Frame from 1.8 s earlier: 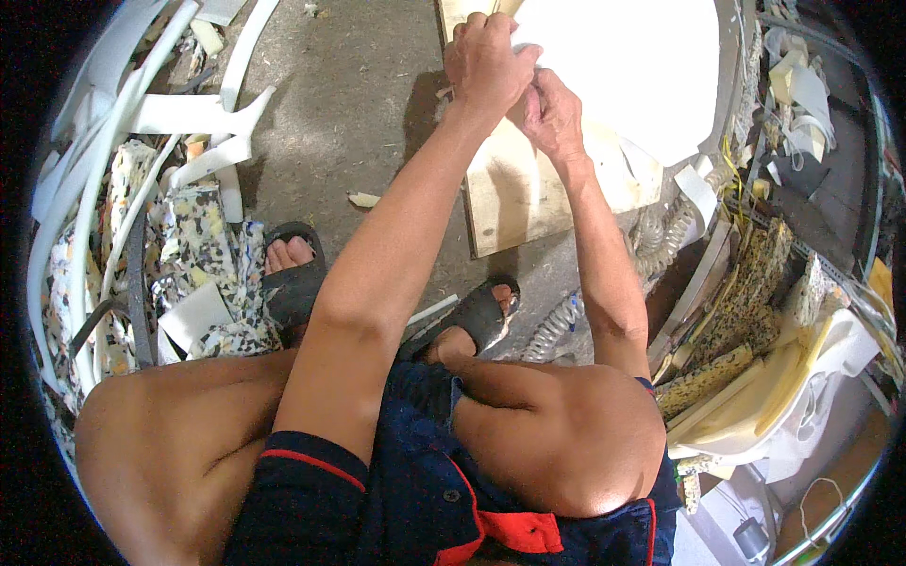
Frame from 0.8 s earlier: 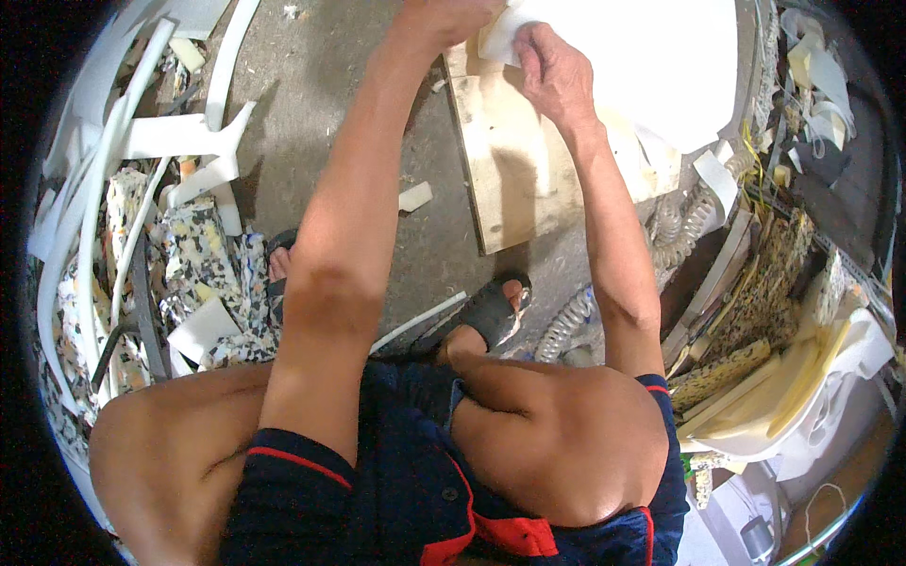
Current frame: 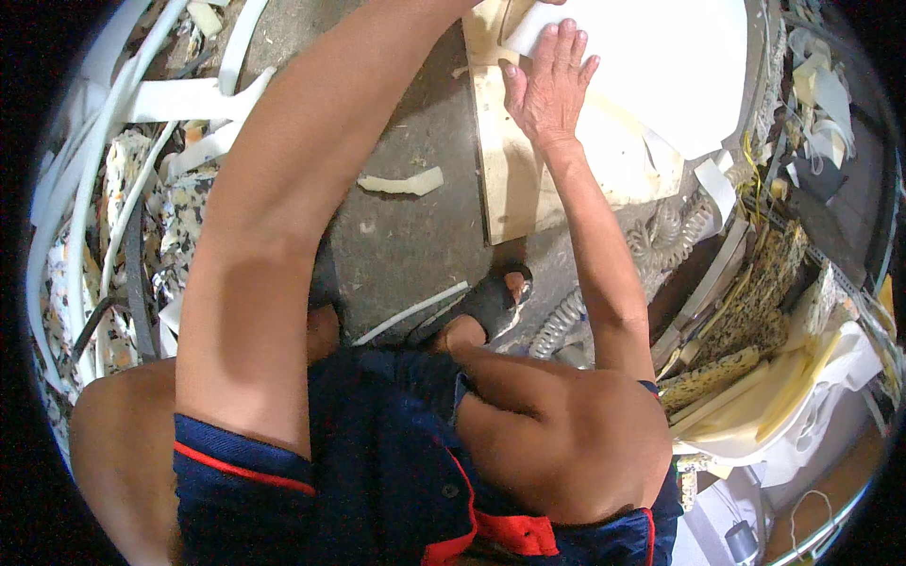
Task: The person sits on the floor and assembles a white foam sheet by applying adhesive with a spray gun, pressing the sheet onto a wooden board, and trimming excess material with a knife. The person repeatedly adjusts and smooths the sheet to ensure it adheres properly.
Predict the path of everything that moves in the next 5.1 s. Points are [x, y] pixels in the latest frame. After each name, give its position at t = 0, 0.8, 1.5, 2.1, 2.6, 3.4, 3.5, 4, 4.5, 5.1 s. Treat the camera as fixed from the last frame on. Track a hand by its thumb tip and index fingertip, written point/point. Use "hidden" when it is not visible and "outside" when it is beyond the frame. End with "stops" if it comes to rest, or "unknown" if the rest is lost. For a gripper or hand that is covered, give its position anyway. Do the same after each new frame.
long knife with wooden handle: hidden hidden [597, 429] [524, 407] [516, 421] [636, 255] [621, 192] [591, 140] [592, 103] [586, 107]
right hand: [504, 68]/[551, 27] [542, 95]/[580, 58] [570, 421]/[560, 425] [499, 409]/[497, 414] [495, 435]/[498, 440] [681, 318]/[692, 298] [685, 259]/[694, 237] [671, 174]/[674, 146] [671, 154]/[670, 124] [666, 161]/[671, 132]

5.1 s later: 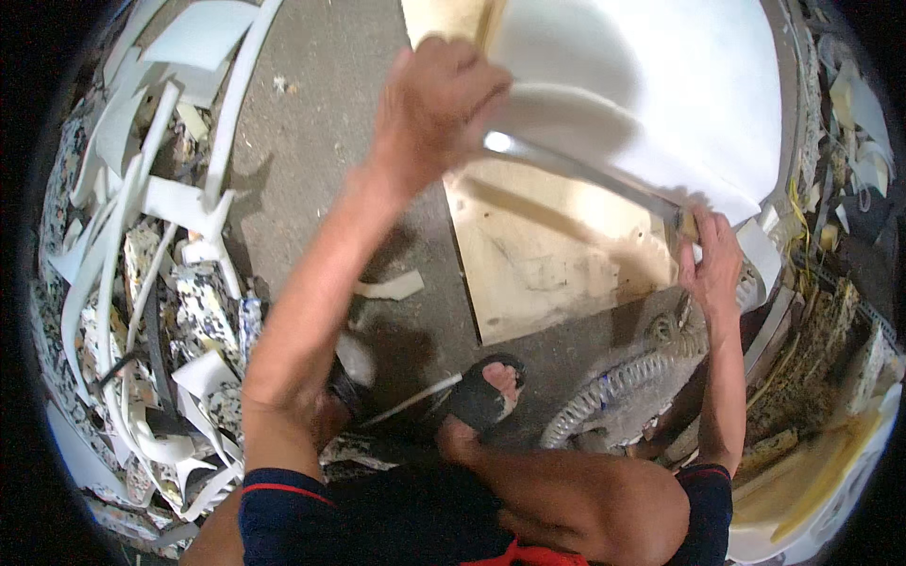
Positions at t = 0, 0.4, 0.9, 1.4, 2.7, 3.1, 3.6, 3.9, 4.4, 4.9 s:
long knife with wooden handle: [602, 177] [626, 124] [606, 120] [601, 120] [645, 169] [656, 170] [673, 179] [658, 167] [670, 175] [675, 180]
long thin white foam strip: hidden hidden hidden hidden [604, 111] [624, 119] [639, 138] [641, 143] [651, 155] [654, 168]
left hand: [496, 94]/[496, 89] [495, 45]/[498, 38] [493, 50]/[493, 43] [495, 53]/[492, 46] [514, 152]/[521, 142] [517, 191]/[535, 180] [534, 239]/[560, 226] [538, 257]/[568, 242] [514, 250]/[535, 239] [511, 293]/[541, 285]
right hand: [691, 239]/[695, 203] [695, 202]/[704, 171] [692, 199]/[699, 169] [685, 198]/[694, 167] [702, 234]/[713, 205] [714, 240]/[727, 210] [726, 248]/[740, 220] [721, 243]/[734, 216] [726, 252]/[740, 226] [733, 255]/[744, 230]

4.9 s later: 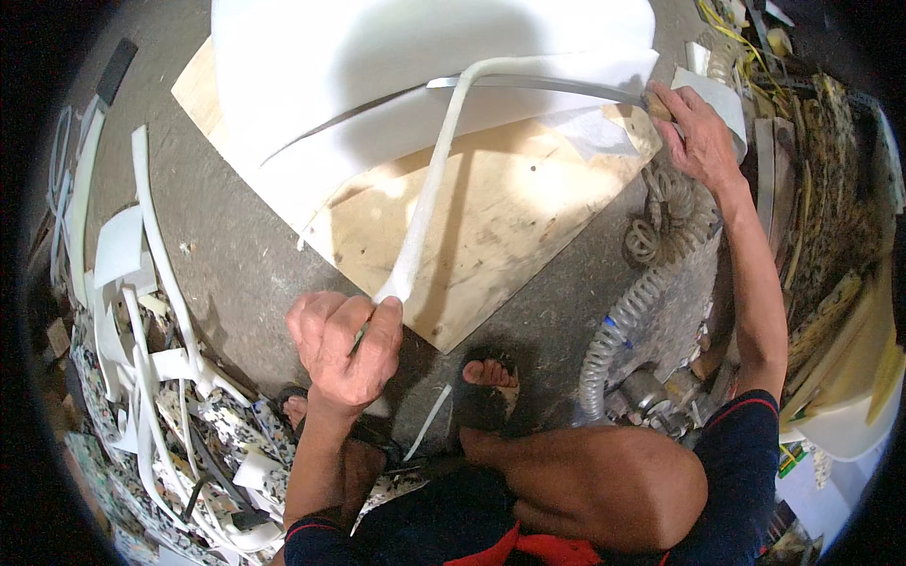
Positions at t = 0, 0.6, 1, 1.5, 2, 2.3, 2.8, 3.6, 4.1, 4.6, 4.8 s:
long knife with wooden handle: [559, 85] [579, 91] [606, 92] [598, 89] [611, 94] [623, 91] [640, 88] [666, 91] [717, 102] [639, 242] [587, 246]
long thin white foam strip: [454, 110] [466, 124] [446, 91] [496, 69] [517, 99] [503, 95] [494, 96] [488, 109] [481, 86] hidden [92, 92]
left hand: [386, 318]/[390, 305] [394, 326]/[403, 322] [356, 208]/[335, 195] [477, 84]/[495, 75] [522, 119]/[534, 112] [504, 108]/[518, 102] [499, 105]/[514, 101] [499, 117]/[512, 113] [488, 96]/[505, 92] unknown
right hand: [665, 121]/[658, 87] [682, 124]/[676, 91] [697, 128]/[694, 96] [687, 121]/[684, 90] [702, 126]/[698, 95] [712, 127]/[708, 97] [716, 124]/[714, 96] [740, 133]/[737, 108] [783, 163]/[784, 138] [618, 286]/[631, 272] [558, 334]/[590, 318]

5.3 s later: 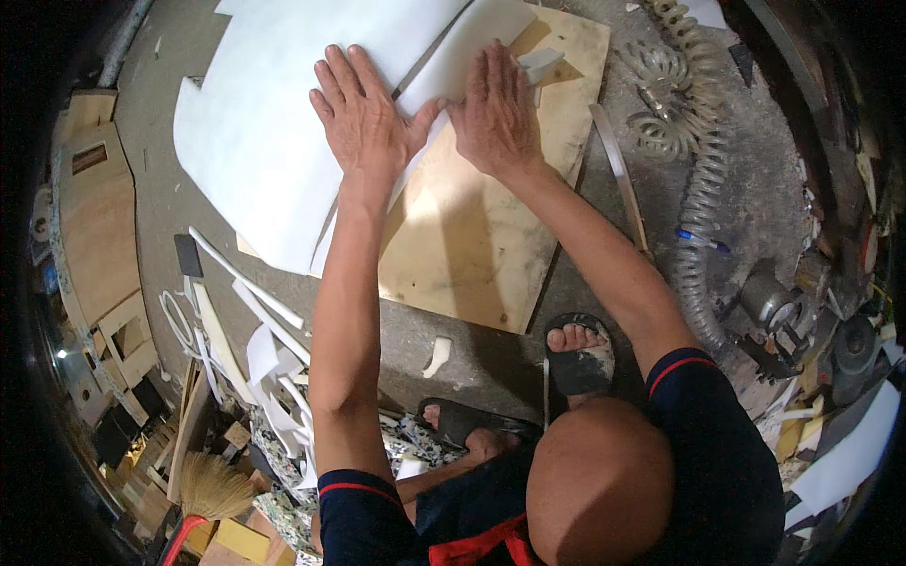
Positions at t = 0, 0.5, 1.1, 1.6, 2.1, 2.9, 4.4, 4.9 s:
left hand: [442, 99]/[349, 50] [420, 84]/[349, 49] [415, 87]/[351, 53] [309, 113]/[285, 92] [302, 164]/[264, 140] [420, 229]/[387, 217] [413, 215]/[359, 197] [401, 239]/[372, 220]
right hand: [449, 109]/[483, 54] [432, 107]/[455, 48] [443, 34]/outside [435, 87]/[467, 27] [399, 231]/[381, 181] [363, 195]/[352, 192] [414, 212]/[362, 198] [361, 264]/[308, 240]

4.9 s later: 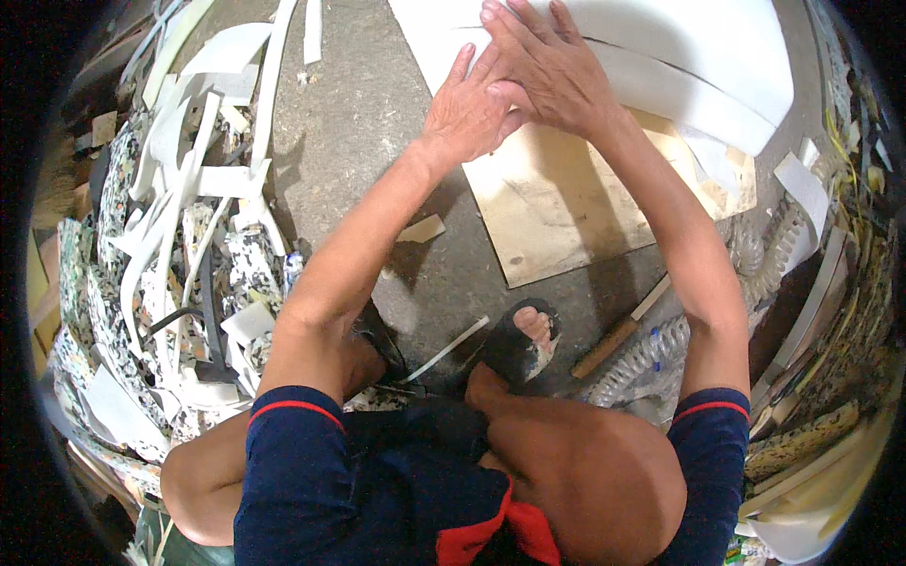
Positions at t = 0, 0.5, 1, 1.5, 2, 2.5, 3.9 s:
left hand: [518, 114]/[523, 74] [435, 122]/[429, 65] [537, 38]/outside [561, 3]/outside outside outside [383, 48]/[412, 52]
right hand: [493, 87]/[491, 14] [430, 140]/[444, 50] [636, 38]/[713, 35] [728, 69]/[780, 92] [727, 58]/[775, 86] [521, 24]/outside [634, 11]/outside

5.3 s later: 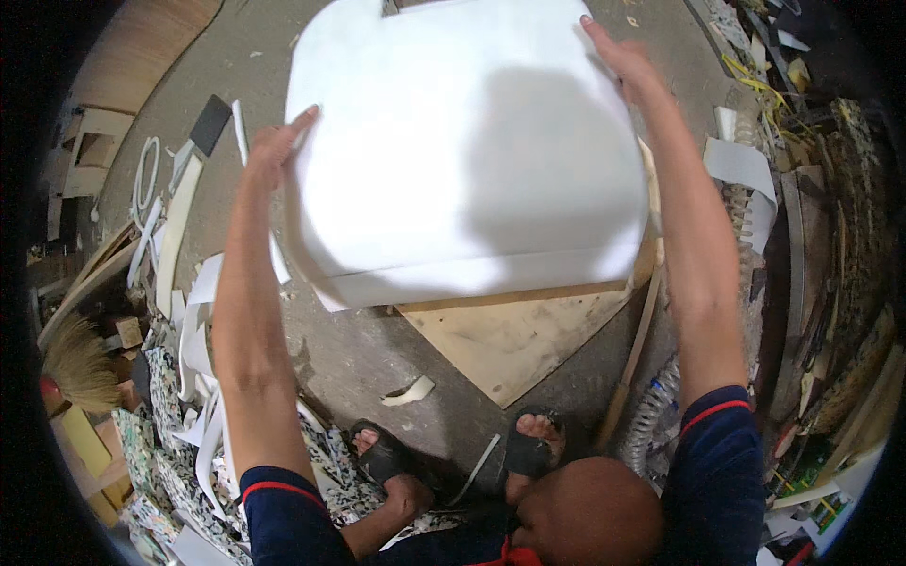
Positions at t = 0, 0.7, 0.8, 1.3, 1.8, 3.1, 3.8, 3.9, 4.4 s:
white foam-covered cushion assembly: [464, 156] [408, 207] [407, 195] [390, 201] [445, 30] [149, 90] [146, 229] [199, 158] [272, 153]
long knife with wooden handle: [644, 325] [644, 325] [644, 325] [644, 325] [644, 325] [251, 550] [95, 470] hidden hidden
left hand: [311, 115]/[287, 141] [141, 236]/[158, 231] [166, 248]/[183, 259] unknown
right hand: [580, 21]/[598, 56] [786, 39]/[795, 42] [772, 64]/[790, 53] [735, 201]/[776, 161] [722, 218]/[769, 197] outside outside outside [339, 553]/[318, 523]

